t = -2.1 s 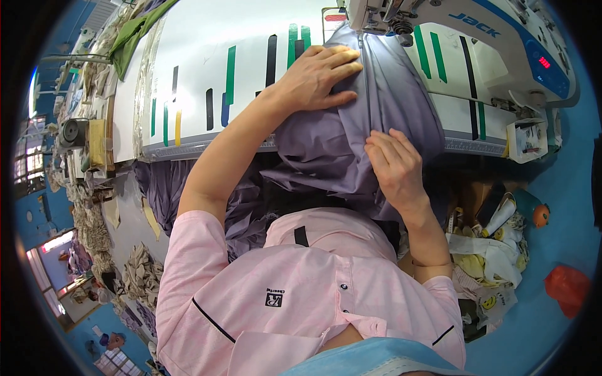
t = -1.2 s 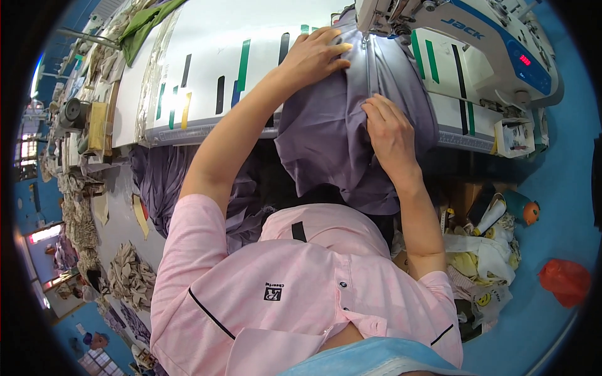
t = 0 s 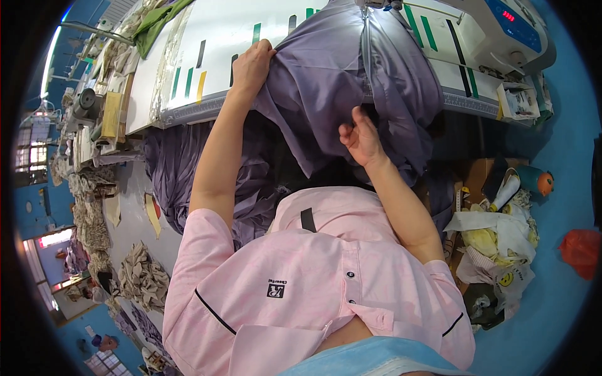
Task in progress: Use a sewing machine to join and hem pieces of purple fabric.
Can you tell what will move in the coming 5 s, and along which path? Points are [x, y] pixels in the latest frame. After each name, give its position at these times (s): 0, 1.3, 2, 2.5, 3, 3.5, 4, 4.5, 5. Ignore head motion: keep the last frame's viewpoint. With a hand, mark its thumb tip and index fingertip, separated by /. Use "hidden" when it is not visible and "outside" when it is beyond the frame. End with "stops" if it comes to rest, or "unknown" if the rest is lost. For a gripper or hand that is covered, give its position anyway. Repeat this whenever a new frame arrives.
purple fabric garment: [348, 80] [356, 81] [358, 82] [356, 84] [357, 85] [357, 88] [355, 86] [360, 84] [363, 85]
left hand: [275, 50]/[266, 51] [319, 117]/[312, 118] [324, 123]/[315, 123] [323, 125]/[317, 125] [324, 126]/[316, 127] [324, 127]/[317, 128] [325, 127]/[318, 129] [334, 131]/[330, 129] [361, 141]/[356, 134]
right hand: [356, 107]/[347, 108] [342, 106]/[355, 102] [368, 117]/[366, 105] [382, 124]/[384, 127] [389, 125]/[399, 127] [372, 125]/[373, 125] [385, 142]/[388, 138] [383, 144]/[387, 134] [384, 149]/[385, 151]

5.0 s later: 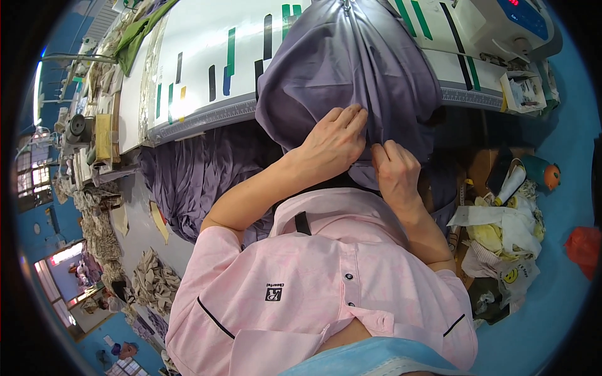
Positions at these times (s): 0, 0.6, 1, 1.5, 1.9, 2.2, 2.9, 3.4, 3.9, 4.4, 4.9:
purple fabric garment: [353, 85] [352, 74] [349, 71] [348, 68] [347, 65] [347, 65] [351, 69] [350, 68] [352, 72] stops
left hand: [353, 147]/[348, 139] [349, 147]/[347, 141] [345, 148]/[341, 143] [341, 140]/[338, 134] [339, 126]/[335, 124] [338, 125]/[332, 123] [336, 99]/[332, 97] [336, 96]/[333, 96] [334, 99]/[332, 97] [335, 95]/[331, 91] [333, 81]/[330, 78]
right hand: [379, 153]/[380, 156] [372, 156]/[372, 147] [370, 159]/[371, 150] [369, 152]/[370, 142] [367, 141]/[366, 131] [367, 139]/[367, 129] [364, 115]/[363, 107] [365, 111]/[364, 106] [369, 61]/[354, 46] [368, 63]/[357, 49] [367, 52]/[356, 39]

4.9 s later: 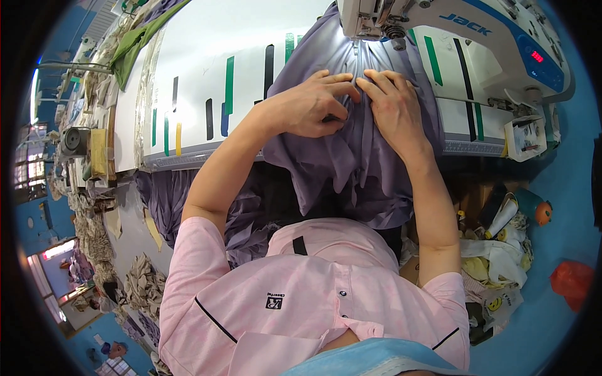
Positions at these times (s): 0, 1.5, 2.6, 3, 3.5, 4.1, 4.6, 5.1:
purple fabric garment: [356, 120] [356, 120] [358, 113] [358, 120] [355, 120] [346, 122] [338, 128] [342, 127]
left hand: [335, 127]/[332, 124] [340, 106]/[344, 102] [349, 78]/[347, 74] [350, 68]/[342, 65] [302, 77]/[298, 76] [293, 82]/[291, 74] [280, 79]/[285, 71] [308, 81]/[303, 70]
right hand: [372, 95]/[362, 80] [372, 123]/[363, 112] [371, 93]/[363, 83] [331, 105]/[326, 98] [314, 143]/[315, 130] [315, 71]/[313, 65] [297, 76]/[295, 68] [308, 61]/[307, 53]

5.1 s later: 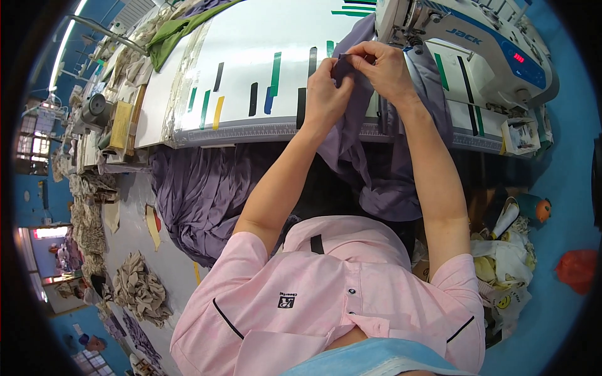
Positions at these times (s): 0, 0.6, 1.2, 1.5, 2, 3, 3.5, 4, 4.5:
purple fabric garment: [372, 115] [373, 117] [379, 120] [383, 113] [384, 106] [381, 109] stops
left hand: [347, 75]/[342, 67] [353, 54]/[349, 49] [360, 66]/[356, 62] [379, 126]/[383, 121] [376, 124]/[379, 120] [376, 95]/[376, 93] [375, 79]/[376, 79] [375, 69]/[373, 69] [371, 62]/[370, 61]
right hand: [350, 58]/[349, 53] [357, 57]/[356, 53] [394, 102]/[384, 94] [396, 118]/[390, 110] [399, 124]/[392, 114] [395, 105]/[387, 95] [394, 88]/[385, 80] [394, 80]/[383, 71] [379, 75]/[383, 70]

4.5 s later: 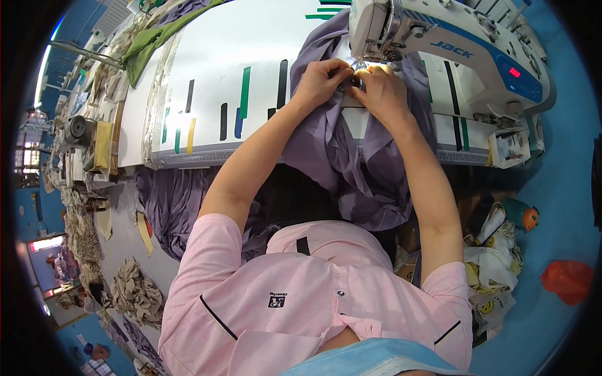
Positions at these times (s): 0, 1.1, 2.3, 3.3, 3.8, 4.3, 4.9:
left hand: [349, 72]/[348, 70] [356, 106]/[358, 104] [354, 92]/[354, 87] [356, 92]/[357, 88] [355, 84]/[356, 78] [352, 75]/[352, 68] [345, 65]/[344, 62]
right hand: [357, 86]/[362, 79] [370, 78]/[375, 71] [372, 107]/[366, 96] [369, 105]/[364, 92] [367, 94]/[362, 83] [370, 84]/[367, 74] [389, 209]/[403, 223]

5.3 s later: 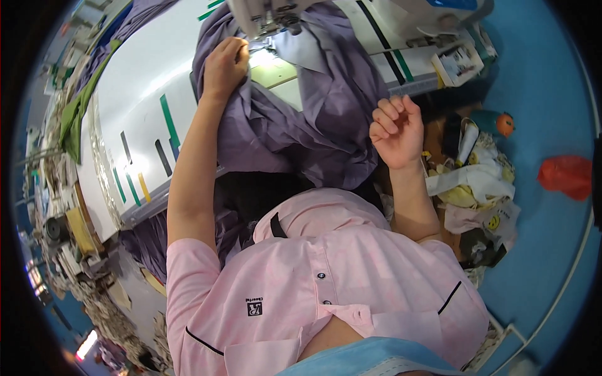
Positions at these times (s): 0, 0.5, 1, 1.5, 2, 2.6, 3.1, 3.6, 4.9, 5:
left hand: [245, 47]/[244, 45] [245, 48]/[244, 45] [253, 48]/[252, 45] [256, 50]/[255, 47] [257, 49]/[255, 47] [262, 47]/[264, 38] [271, 68]/[268, 53] [244, 71]/[253, 58] [174, 121]/[172, 109] [173, 122]/[172, 109]
right hand: [407, 95]/[404, 112] [400, 101]/[399, 115] [286, 61]/[285, 50] [293, 54]/[286, 46] [294, 52]/[287, 46] [296, 45]/[279, 38] [304, 65]/[295, 62] [305, 62]/[294, 53] [375, 105]/[380, 120] [376, 105]/[381, 122]

